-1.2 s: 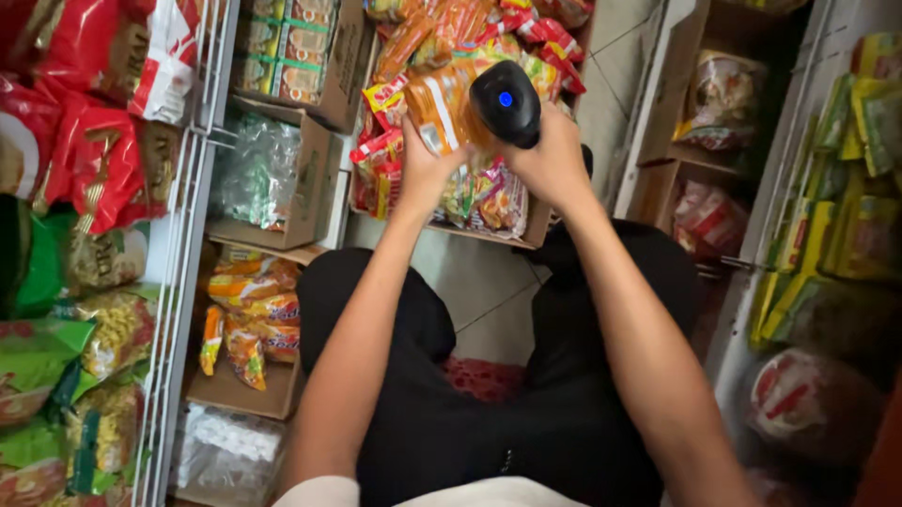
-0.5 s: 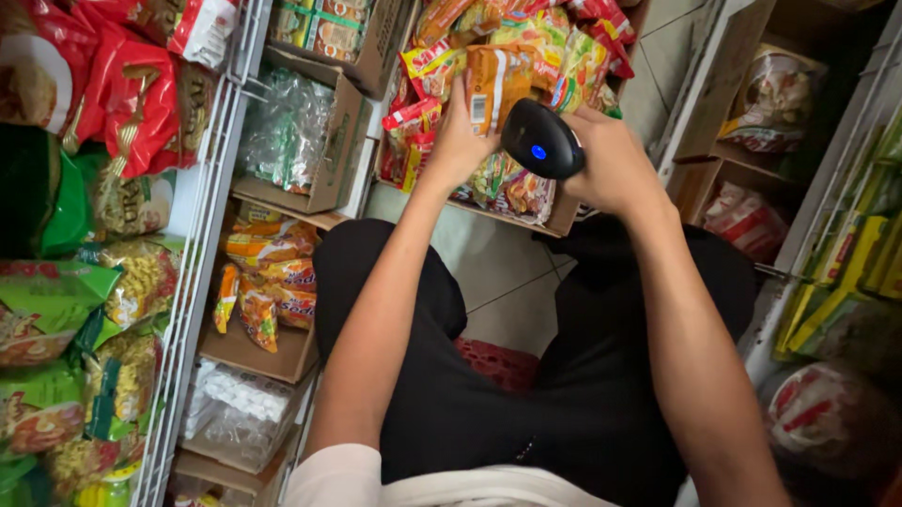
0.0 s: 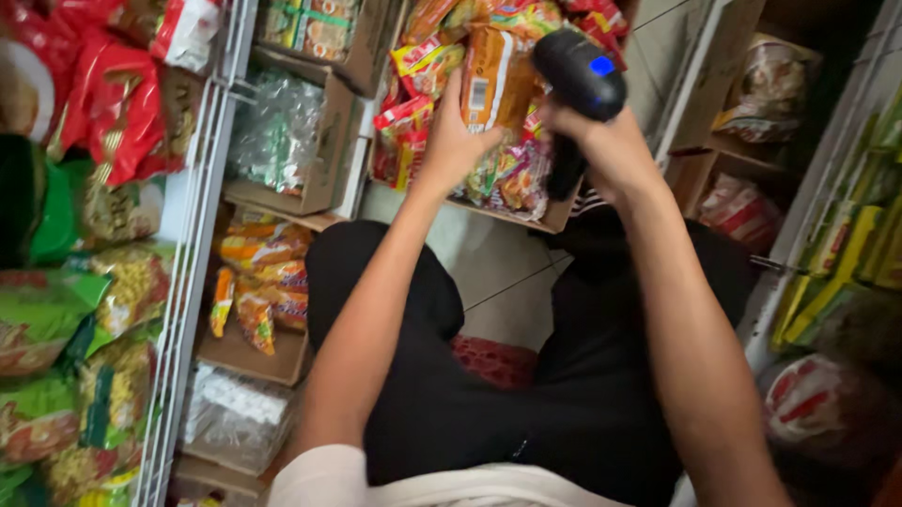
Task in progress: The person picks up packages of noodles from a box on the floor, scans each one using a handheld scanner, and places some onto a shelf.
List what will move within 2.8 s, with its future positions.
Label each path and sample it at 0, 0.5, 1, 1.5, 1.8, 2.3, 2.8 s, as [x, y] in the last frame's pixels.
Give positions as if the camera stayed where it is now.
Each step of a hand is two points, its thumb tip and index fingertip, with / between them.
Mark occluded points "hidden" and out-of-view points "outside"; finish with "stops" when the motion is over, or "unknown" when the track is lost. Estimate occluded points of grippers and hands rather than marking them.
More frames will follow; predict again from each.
yellow and orange noodle packet: [496, 79] [532, 92] [460, 108] [316, 101] hidden hidden hidden
black handheld barcode scanner: [578, 87] [603, 82] [548, 87] [533, 35] hidden hidden hidden
left hand: [505, 129]/[473, 58] [482, 142]/[526, 75] [444, 178]/[425, 71] [320, 275]/outside unknown
right hand: [543, 120]/[552, 103] [562, 93]/[546, 78] [511, 120]/[502, 89] [481, 79]/[462, 21] unknown

